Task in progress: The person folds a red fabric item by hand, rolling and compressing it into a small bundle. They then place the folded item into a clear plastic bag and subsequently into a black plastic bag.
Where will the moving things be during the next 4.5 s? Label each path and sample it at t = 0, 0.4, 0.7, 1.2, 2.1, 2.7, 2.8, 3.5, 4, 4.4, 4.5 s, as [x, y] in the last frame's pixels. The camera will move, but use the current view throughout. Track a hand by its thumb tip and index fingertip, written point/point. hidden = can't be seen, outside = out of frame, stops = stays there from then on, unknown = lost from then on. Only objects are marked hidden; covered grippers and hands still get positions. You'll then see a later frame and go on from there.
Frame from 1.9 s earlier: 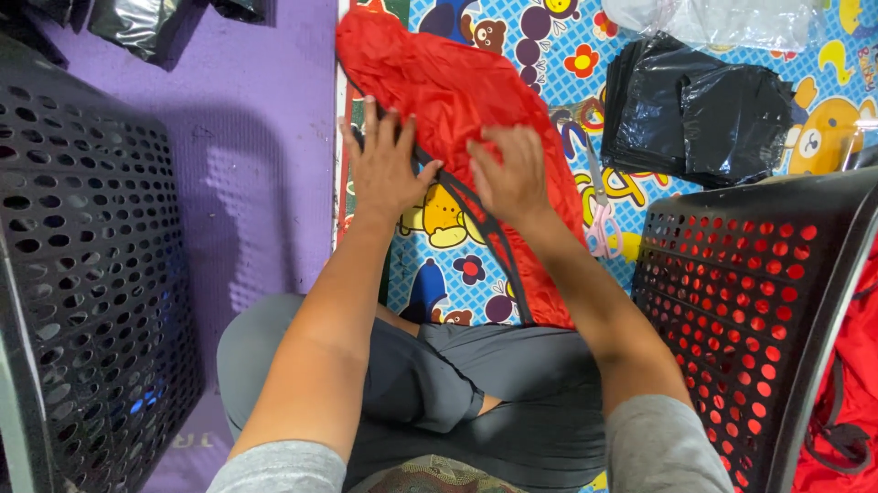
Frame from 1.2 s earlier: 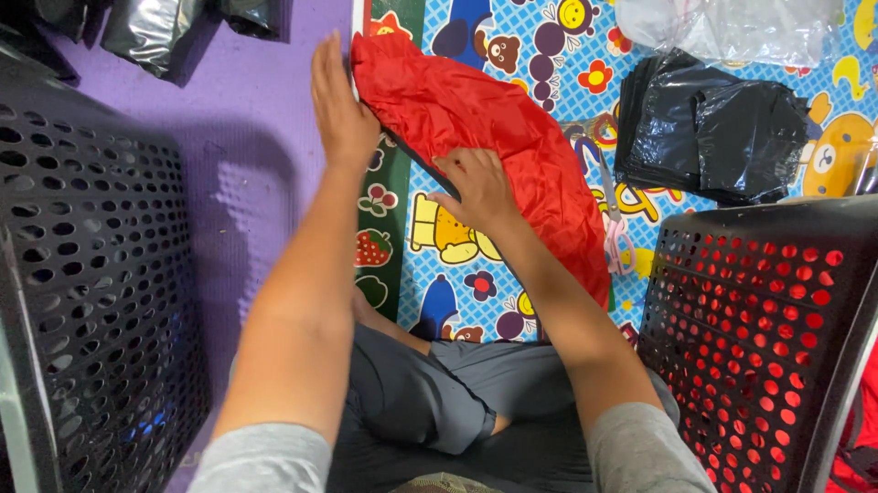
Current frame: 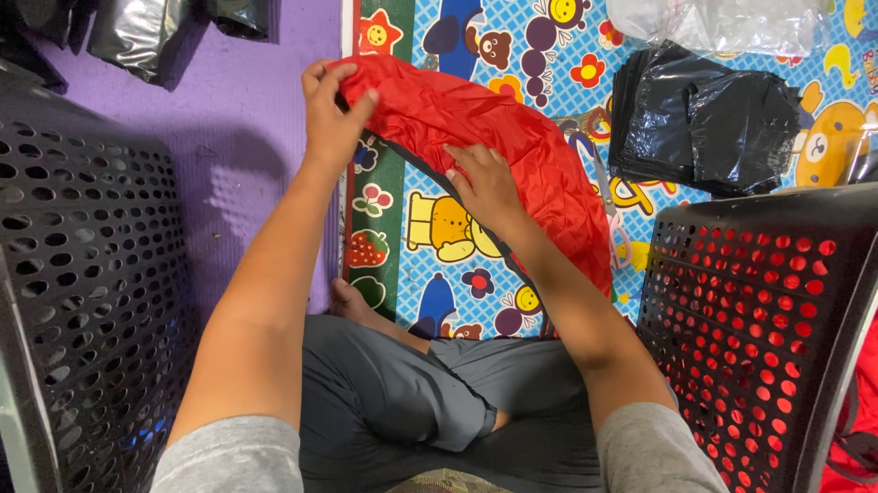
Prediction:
red fabric cover with black trim: [491, 144] [476, 148] [473, 140] [482, 139] [472, 150] [440, 144] [441, 149] [432, 146] [451, 158] [464, 161] [462, 160]
left hand: [373, 94]/[357, 69] [369, 115]/[361, 87] [388, 110]/[368, 86] [397, 108]/[366, 71] [288, 94]/[296, 51] [254, 141]/[252, 112] [262, 146]/[254, 120] [412, 199]/[446, 194] [445, 216]/[482, 210] stops
right hand: [452, 169]/[446, 148] [517, 90]/[502, 87] [513, 76]/[511, 77] [466, 118]/[472, 88] [431, 202]/[429, 176] [534, 245]/[532, 235] [554, 250]/[561, 243] [589, 263]/[607, 275] [624, 255]/[631, 258] [632, 259]/[652, 258] [631, 260]/[647, 258]

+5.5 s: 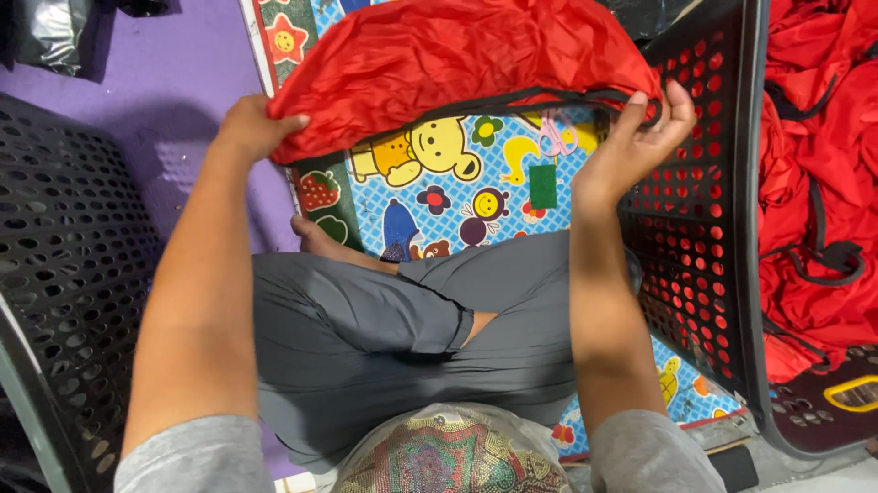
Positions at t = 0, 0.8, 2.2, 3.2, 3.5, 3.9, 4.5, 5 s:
red fabric cover with black trim: [466, 58] [463, 64] [455, 75] [413, 80] [405, 83] [403, 83] [400, 81] [395, 87]
left hand: [305, 116]/[288, 121] [403, 169]/[378, 127] [366, 123]/[375, 142] [318, 123]/[339, 86] [396, 121]/[390, 80] [391, 133]/[382, 77] [315, 88]/[271, 53] [319, 105]/[296, 126]
right hand: [644, 97]/[666, 86] [405, 139]/[419, 120] [378, 165]/[381, 149] [415, 110]/[427, 61] [415, 114]/[427, 63] [431, 86]/[445, 42] [432, 87]/[458, 47] [416, 98]/[424, 47]

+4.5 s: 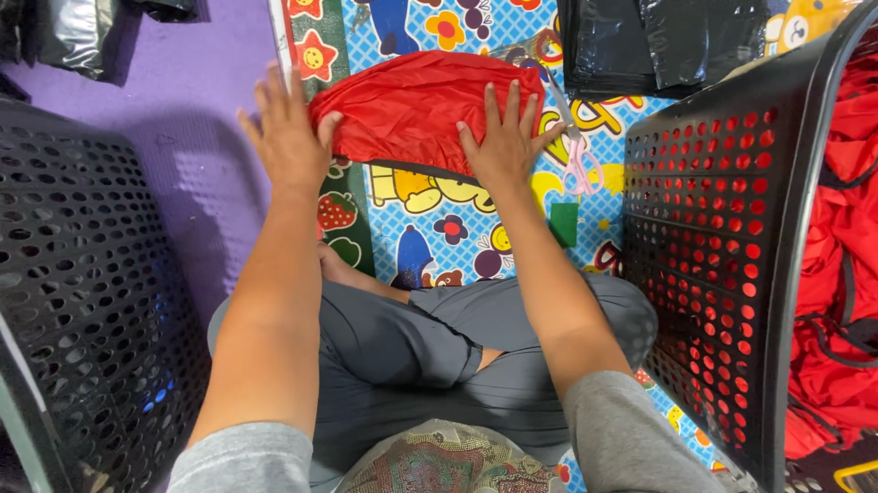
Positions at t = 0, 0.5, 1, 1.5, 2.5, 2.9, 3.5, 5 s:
red fabric cover with black trim: [428, 112] [423, 118] [440, 94] [429, 106] [419, 93] [416, 91] stops
left hand: [341, 114]/[299, 76] [343, 129]/[318, 149] [394, 162]/[377, 168] [365, 169]/[410, 128] [389, 126]/[388, 136] [387, 123]/[372, 140] [385, 110]/[375, 119] [384, 103]/[374, 99]
right hand: [461, 121]/[491, 82] [443, 130]/[456, 80] [401, 208]/[397, 140] [449, 213]/[421, 177] [451, 101]/[465, 124] [458, 112]/[468, 85] [460, 103]/[470, 101] [435, 182]/[433, 103]

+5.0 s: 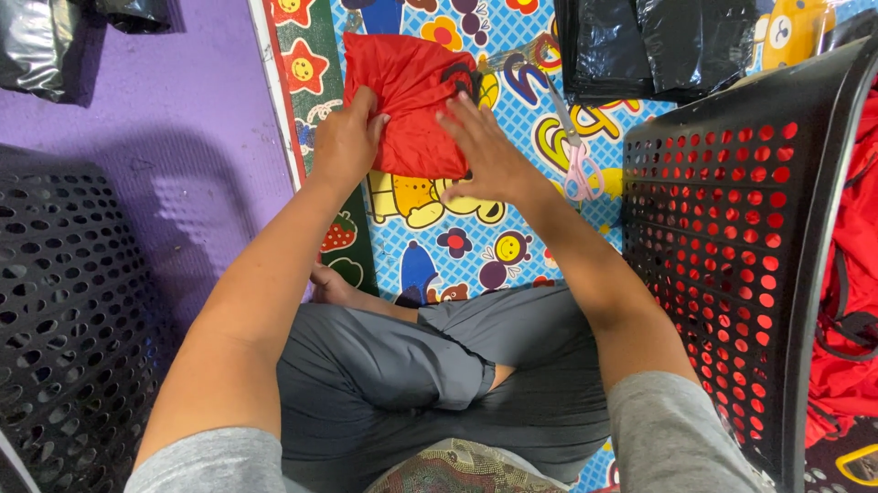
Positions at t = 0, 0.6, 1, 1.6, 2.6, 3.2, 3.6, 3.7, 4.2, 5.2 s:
red fabric cover with black trim: [412, 104] [415, 99] [408, 106] [403, 99] [390, 97] [379, 90] [377, 82] [375, 81] [379, 81] [417, 122]
left hand: [384, 115]/[373, 112] [378, 154]/[389, 119] [364, 136]/[374, 122] [354, 69]/[345, 87] [345, 67]/[326, 77] [423, 126]/[419, 77] [418, 126]/[416, 79] [417, 125]/[416, 77] [407, 107]/[411, 69] [402, 218]/[415, 164]
right hand: [440, 196]/[437, 115] [448, 169]/[447, 120] [450, 163]/[452, 115] [453, 96]/[477, 83] [451, 106]/[467, 82] [443, 111]/[450, 96] [419, 130]/[420, 87] [414, 138]/[419, 89] [432, 163]/[420, 100] [430, 185]/[419, 169]

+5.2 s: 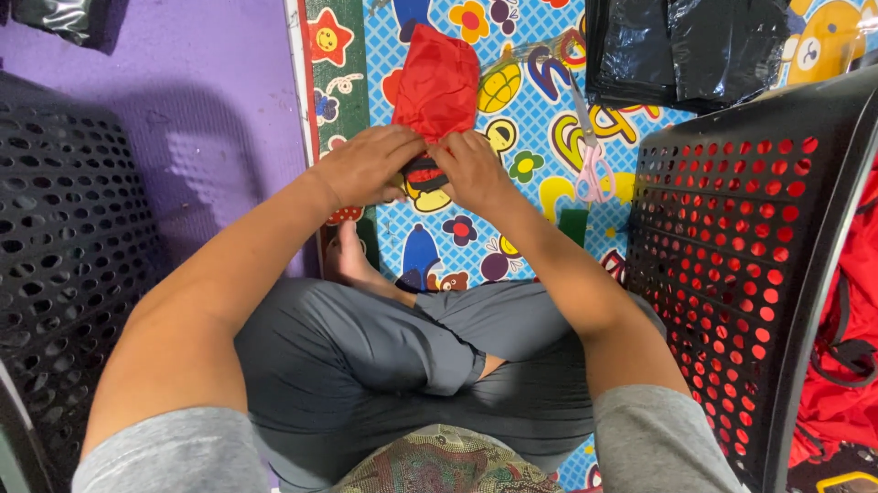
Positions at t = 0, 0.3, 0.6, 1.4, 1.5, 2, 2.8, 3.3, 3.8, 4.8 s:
red fabric cover with black trim: [434, 103] [438, 95] [440, 91] [440, 87] [439, 89] [438, 104] [435, 91] [441, 96] [437, 100] [451, 99]
left hand: [407, 199]/[426, 146] [414, 168]/[420, 135] [422, 139]/[413, 123] [418, 117]/[416, 110] [419, 119]/[414, 118] [425, 140]/[410, 118] [431, 82]/[417, 63] [432, 73]/[435, 61] [432, 79]/[439, 60] [447, 83]/[460, 48]
right hand: [439, 168]/[430, 151] [439, 171]/[440, 134] [443, 151]/[444, 116] [432, 150]/[431, 121] [431, 149]/[430, 127] [440, 138]/[446, 106] [445, 89]/[458, 62] [445, 91]/[454, 65] [435, 128]/[448, 79] [435, 124]/[441, 80]

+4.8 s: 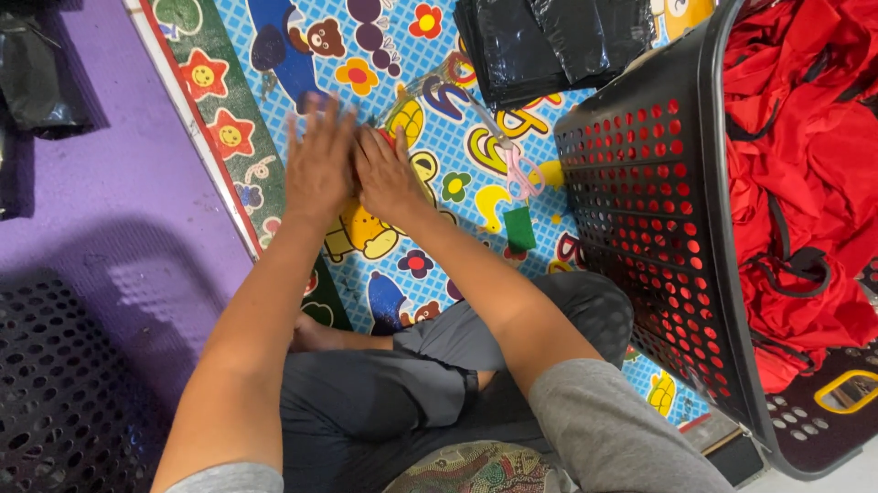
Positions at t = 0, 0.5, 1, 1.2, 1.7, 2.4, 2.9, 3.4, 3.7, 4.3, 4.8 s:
red fabric cover with black trim: [364, 153] [359, 152] [362, 151] [363, 148] [369, 190] [398, 256] [392, 266] [399, 281] [422, 254] [454, 214] [431, 231]
clear plastic bag: hidden hidden hidden outside [370, 68] [369, 217] [372, 223] [379, 232] [387, 200] [397, 189] [404, 183]
left hand: [353, 142]/[354, 109] [379, 157]/[371, 120] [381, 154]/[372, 118] [381, 155]/[372, 119] [388, 199]/[376, 161] [389, 258]/[395, 248] [373, 268]/[366, 244] [376, 282]/[375, 262] [379, 236]/[366, 205] [366, 208]/[363, 210] [386, 215]/[383, 218]
right hand: [359, 178]/[349, 139] [413, 128]/[405, 97] outside outside [376, 150]/[373, 149] [399, 254]/[397, 227] [393, 271]/[395, 243] [390, 295]/[402, 261] [414, 258]/[418, 236] [441, 207]/[458, 193] [414, 227]/[431, 207]

